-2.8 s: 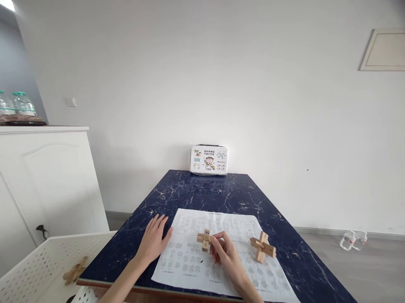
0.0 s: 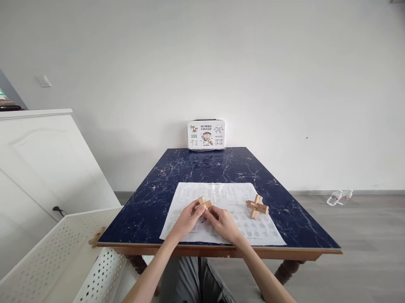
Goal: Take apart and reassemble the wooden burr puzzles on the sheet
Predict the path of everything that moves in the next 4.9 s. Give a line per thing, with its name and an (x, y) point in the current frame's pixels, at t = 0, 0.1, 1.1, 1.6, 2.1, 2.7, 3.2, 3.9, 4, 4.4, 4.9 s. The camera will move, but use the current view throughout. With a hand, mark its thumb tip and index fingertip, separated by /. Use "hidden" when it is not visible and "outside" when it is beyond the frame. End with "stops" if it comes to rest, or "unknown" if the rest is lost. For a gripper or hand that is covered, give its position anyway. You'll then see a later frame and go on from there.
left hand: (205, 206)/(210, 201) (206, 207)/(211, 203) (204, 208)/(208, 197) (208, 212)/(206, 198) (207, 210)/(207, 199) (203, 202)/(207, 208) (203, 202)/(205, 213) (201, 202)/(203, 226) (200, 202)/(204, 227) (211, 223)/(203, 195) (209, 218)/(207, 200)
right hand: (204, 210)/(206, 220) (205, 212)/(206, 222) (206, 212)/(211, 214) (206, 211)/(212, 213) (206, 212)/(212, 214) (209, 206)/(211, 206) (208, 210)/(211, 205) (206, 212)/(201, 206) (207, 210)/(202, 208) (209, 204)/(209, 205) (205, 204)/(207, 206)

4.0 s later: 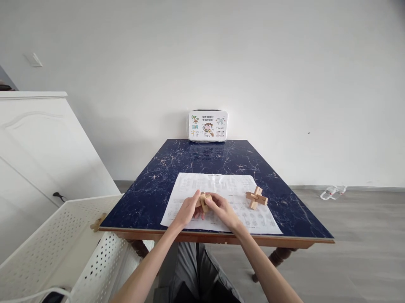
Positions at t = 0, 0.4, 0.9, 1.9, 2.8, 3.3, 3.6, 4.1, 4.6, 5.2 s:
small light wooden burr puzzle: (204, 200) (204, 198) (202, 197) (200, 197) (203, 200) (210, 194) (206, 198) (193, 200) (182, 183) (179, 180)
left hand: (200, 191)/(204, 215) (210, 212)/(203, 185) (208, 207)/(207, 190) (180, 206)/(175, 192) (200, 211)/(202, 211) (192, 204)/(188, 207) (190, 206)/(179, 190) (201, 211)/(202, 192) (189, 188)/(185, 182) (186, 184)/(180, 174)
right hand: (207, 199)/(201, 197) (209, 193)/(208, 195) (205, 194)/(207, 196) (200, 201)/(204, 195) (198, 211)/(202, 195) (203, 201)/(209, 188) (201, 207)/(205, 190) (205, 206)/(201, 193) (206, 201)/(204, 197) (205, 201)/(202, 202)

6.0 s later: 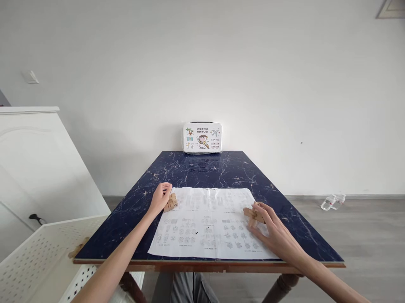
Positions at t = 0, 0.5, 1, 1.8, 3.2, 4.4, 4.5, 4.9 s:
larger wooden cross burr puzzle: (254, 215) (231, 200) (213, 190) (215, 188) (208, 190) (212, 192) (213, 193) (217, 195)
left hand: (172, 185)/(170, 185) (205, 184)/(203, 179) (199, 176)/(211, 180) (211, 185)/(213, 184) (203, 178)/(215, 180) (223, 198)/(215, 186) (224, 201)/(218, 186) (227, 210)/(220, 188)
right hand: (252, 225)/(252, 206) (229, 210)/(229, 193) (211, 199)/(214, 181) (213, 197)/(218, 179) (213, 197)/(215, 201) (218, 188)/(221, 199) (216, 191)/(221, 200) (220, 188)/(221, 198)

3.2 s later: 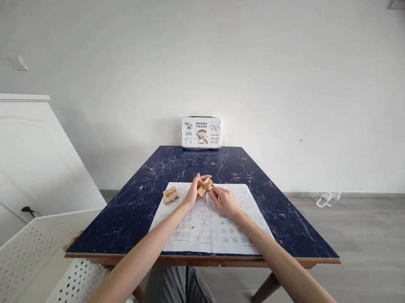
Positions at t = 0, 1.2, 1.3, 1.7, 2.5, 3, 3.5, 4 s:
larger wooden cross burr puzzle: (204, 186) (209, 188) (210, 189) (214, 191) stops
left hand: (200, 173)/(212, 176) (219, 194)/(213, 182) (221, 197)/(215, 182) (224, 206)/(217, 184) (217, 189)/(217, 186) (221, 195)/(219, 183) (225, 206)/(219, 184) (223, 202)/(216, 185)
right hand: (210, 192)/(211, 197) (215, 184)/(217, 195) (213, 187)/(217, 196) (217, 183)/(218, 194) (217, 185)/(221, 193) (221, 182)/(223, 191) (219, 184)/(221, 191) (218, 184)/(220, 191)

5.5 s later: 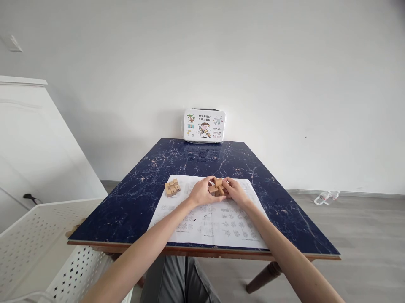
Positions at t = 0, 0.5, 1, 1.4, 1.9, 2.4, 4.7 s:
left hand: (224, 197)/(219, 181) (223, 195)/(218, 179) (222, 195)/(217, 174) (221, 193)/(214, 174) (220, 187)/(209, 169) (219, 190)/(213, 170) (207, 175)/(205, 185)
right hand: (221, 180)/(224, 187) (222, 179)/(223, 186) (224, 176)/(222, 183) (235, 172)/(233, 181) (224, 179)/(224, 186) (223, 176)/(219, 178) (235, 173)/(231, 181)

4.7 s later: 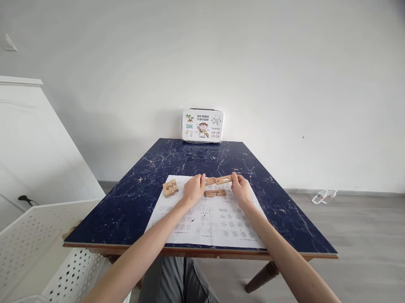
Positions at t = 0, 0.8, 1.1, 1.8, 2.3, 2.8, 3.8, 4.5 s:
larger wooden cross burr puzzle: (215, 181) (217, 191) (220, 197) (184, 183) (177, 184) (183, 182) stops
left hand: (205, 175)/(203, 186) (218, 187)/(216, 189) (228, 203)/(230, 196) (199, 181)/(201, 179) (192, 185)/(194, 170) (216, 191)/(223, 179) (213, 188)/(220, 182) (212, 188)/(219, 183)
right hand: (233, 173)/(229, 181) (222, 183)/(222, 188) (224, 178)/(224, 186) (223, 178)/(224, 186) (221, 178)/(223, 188) (218, 184)/(218, 190) (215, 186)/(215, 191) (214, 185)/(215, 191)

